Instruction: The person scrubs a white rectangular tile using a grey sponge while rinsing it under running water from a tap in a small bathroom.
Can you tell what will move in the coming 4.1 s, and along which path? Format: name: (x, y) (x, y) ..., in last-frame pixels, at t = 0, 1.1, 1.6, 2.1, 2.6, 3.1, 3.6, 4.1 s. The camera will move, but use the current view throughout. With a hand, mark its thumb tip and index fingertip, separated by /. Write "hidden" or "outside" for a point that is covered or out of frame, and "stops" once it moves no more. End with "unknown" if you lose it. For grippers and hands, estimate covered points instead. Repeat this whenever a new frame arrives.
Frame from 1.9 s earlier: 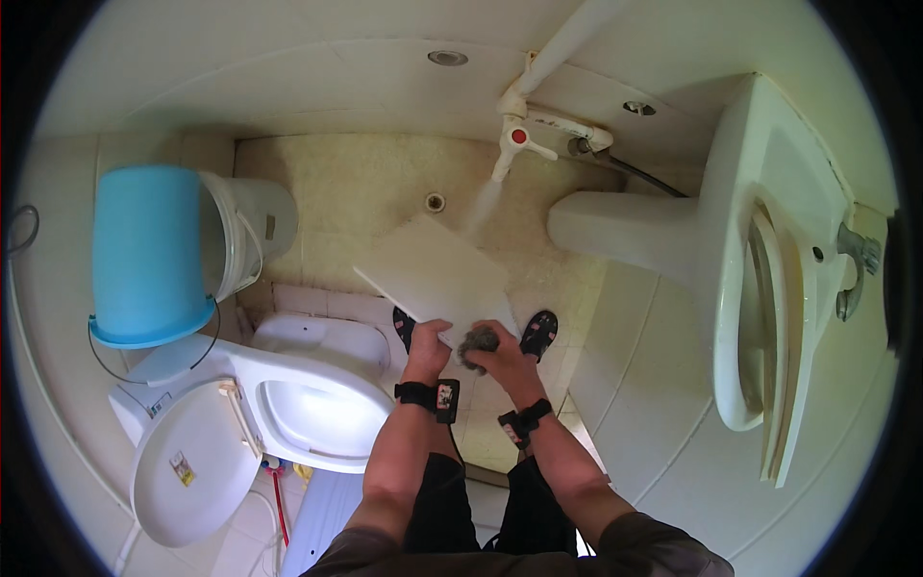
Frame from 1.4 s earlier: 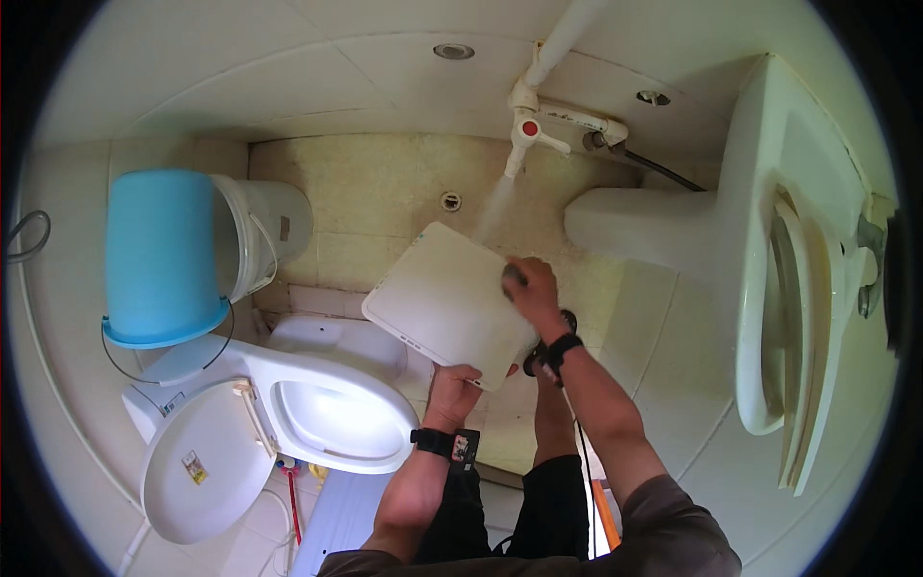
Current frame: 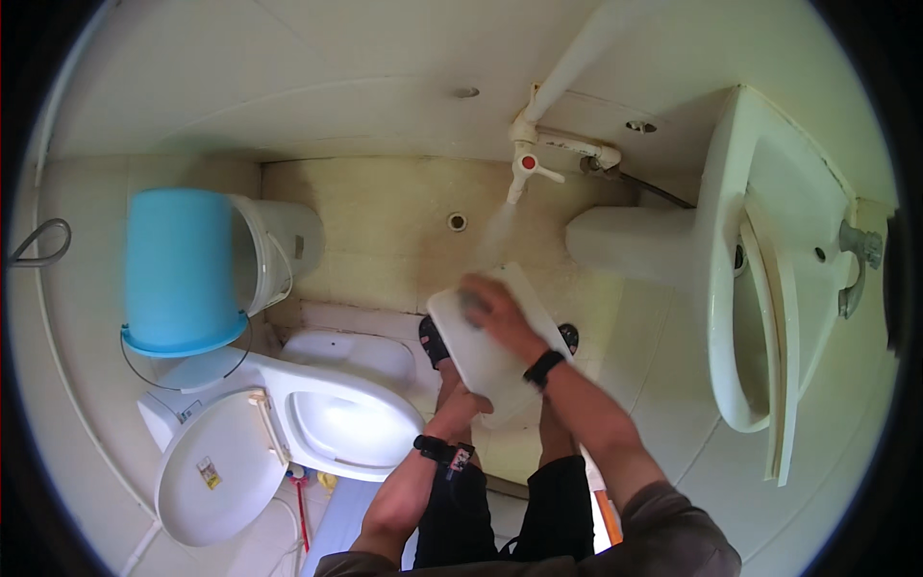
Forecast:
white rectangular tile: (498, 343) (496, 234) (388, 292) (749, 436) (804, 341) stops
white rectangular tile: hidden (504, 338) (504, 338) (504, 338) (504, 338) (504, 338) (503, 333) (478, 318)
grey scouring sponge: (473, 303) (580, 398) (589, 413) (586, 399) (588, 418) (550, 340) (543, 343) (476, 349)
left hand: (489, 403)/(489, 364) (506, 262)/(509, 251) (425, 316)/(422, 307) outside/(677, 536) (512, 365)/(526, 369) (478, 331)/(474, 331) (479, 347)/(474, 346) (469, 349)/(470, 336)
right hand: (477, 307)/(473, 281) (573, 393)/(575, 374) (581, 410)/(584, 391) (578, 403)/(583, 379) (578, 413)/(578, 395) (542, 340)/(553, 316) (535, 342)/(542, 322) (478, 351)/(479, 327)

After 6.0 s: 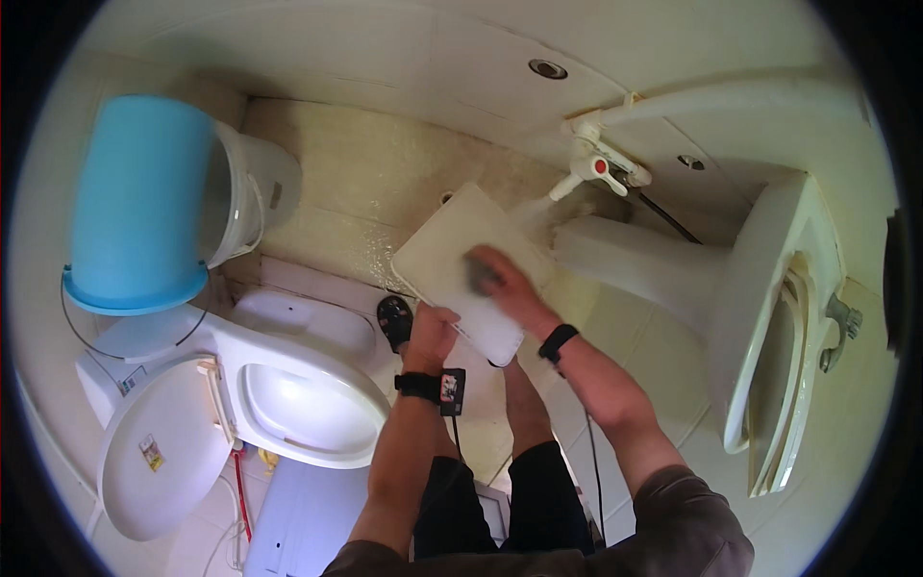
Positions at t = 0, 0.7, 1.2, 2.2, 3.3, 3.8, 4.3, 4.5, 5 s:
white rectangular tile: (470, 270) (428, 273) (462, 262) (429, 286) (494, 327) (493, 322) (452, 305) (421, 293) (416, 291)
grey scouring sponge: (480, 274) (466, 316) (466, 313) (465, 308) (476, 278) (465, 282) (523, 264) (517, 278) (472, 307)
left hand: (453, 308)/(450, 276) (435, 318)/(438, 295) (405, 338)/(404, 320) (446, 350)/(445, 327) (485, 373)/(490, 339) (478, 373)/(484, 339) (362, 352)/(405, 323) (424, 366)/(437, 327) (468, 356)/(465, 338)
right hand: (481, 277)/(474, 250) (468, 337)/(459, 299) (515, 308)/(509, 276) (470, 312)/(466, 284) (474, 292)/(474, 266) (467, 296)/(463, 266) (509, 269)/(517, 244) (504, 278)/(519, 259) (473, 313)/(483, 291)

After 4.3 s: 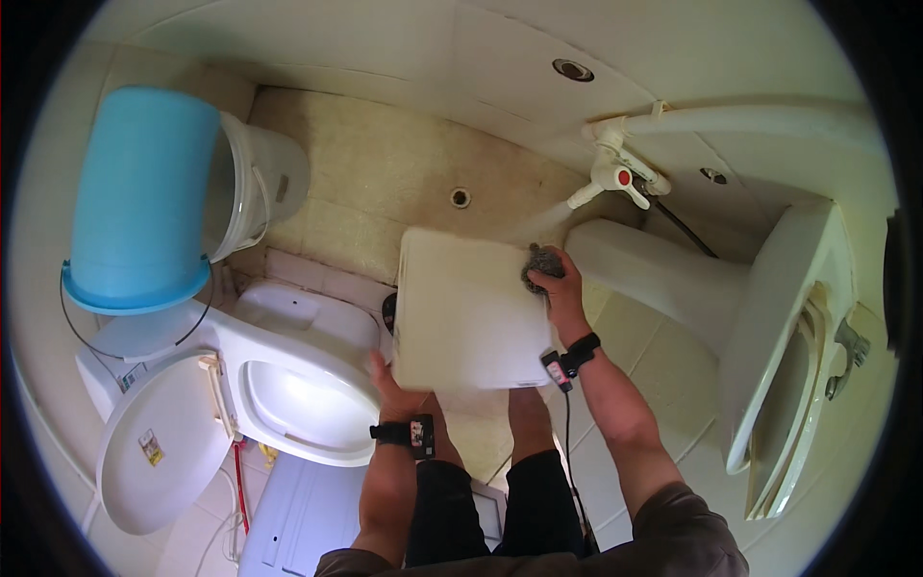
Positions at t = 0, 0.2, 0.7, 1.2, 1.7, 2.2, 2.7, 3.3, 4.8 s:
white rectangular tile: (472, 309) (441, 294) (434, 290) (454, 276) (477, 285) (427, 257) (493, 242) (536, 296) (443, 240)
grey scouring sponge: (542, 268) (535, 282) (488, 309) (461, 320) (518, 261) (466, 317) (555, 251) (523, 247) (479, 294)
left hand: (374, 349)/(419, 322) (437, 367)/(452, 327) (479, 357)/(478, 339) (479, 357)/(476, 315) (488, 354)/(493, 312) (460, 342)/(469, 314) (493, 270)/(517, 264) (523, 325)/(531, 313) (465, 332)/(474, 314)
right hand: (527, 272)/(538, 248) (522, 281)/(538, 262) (488, 315)/(500, 293) (466, 315)/(467, 283) (504, 271)/(506, 250) (470, 321)/(470, 292) (541, 250)/(550, 234) (522, 248)/(523, 227) (483, 304)/(478, 273)

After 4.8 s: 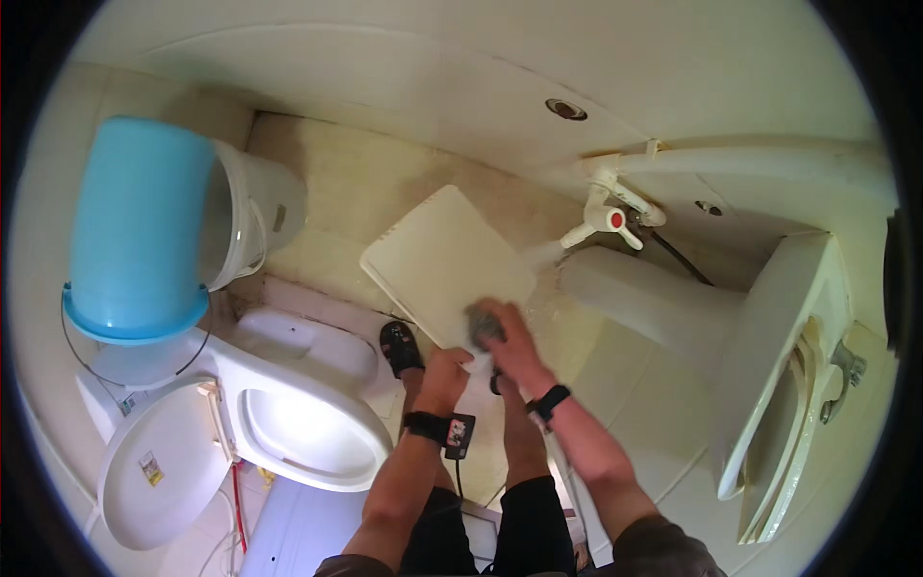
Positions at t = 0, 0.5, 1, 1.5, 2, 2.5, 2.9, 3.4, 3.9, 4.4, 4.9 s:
white rectangular tile: (448, 270) (508, 324) (498, 329) (494, 318) (511, 333) (486, 309) (451, 302) (445, 272) (480, 302) (412, 320) (421, 335)
grey scouring sponge: (483, 325) (528, 287) (476, 321) (475, 315) (520, 266) (470, 348) (508, 331) (546, 295) (558, 348) (520, 387) (574, 420)
left hand: (469, 361)/(477, 343) (497, 392)/(503, 392) (486, 392)/(498, 376) (491, 380)/(504, 363) (492, 390)/(504, 372) (476, 369)/(484, 354) (445, 378)/(453, 355) (447, 355)/(449, 340) (475, 370)/(478, 342) (418, 371)/(417, 344) (398, 364)/(396, 335)
right hand: (487, 334)/(482, 304) (517, 294)/(522, 273) (482, 318)/(482, 288) (479, 314)/(480, 285) (501, 280)/(503, 260) (473, 354)/(466, 323) (507, 335)/(507, 308) (540, 300)/(546, 275) (565, 337)/(564, 328) (520, 393)/(531, 359) (588, 413)/(590, 368)

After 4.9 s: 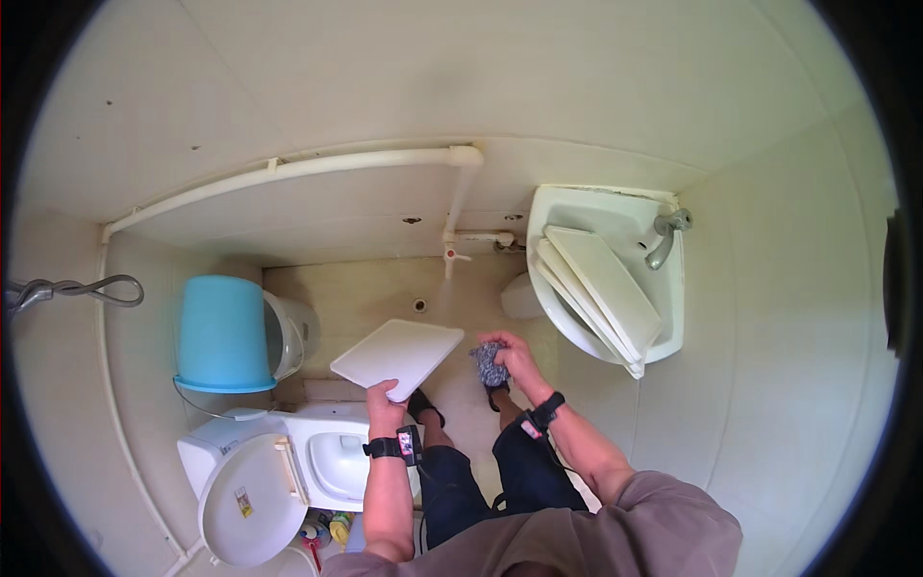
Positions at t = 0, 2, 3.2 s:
white rectangular tile: (398, 356) (602, 289) (541, 313)
grey scouring sponge: (490, 362) (572, 451) (666, 530)
stack of white tiles: (586, 303) (586, 303) (514, 333)
left hand: (391, 377)/(387, 365) (562, 305)/(543, 312) (487, 332)/(488, 303)
right hand: (493, 353)/(484, 330) (577, 431)/(570, 435) (689, 513)/(692, 498)

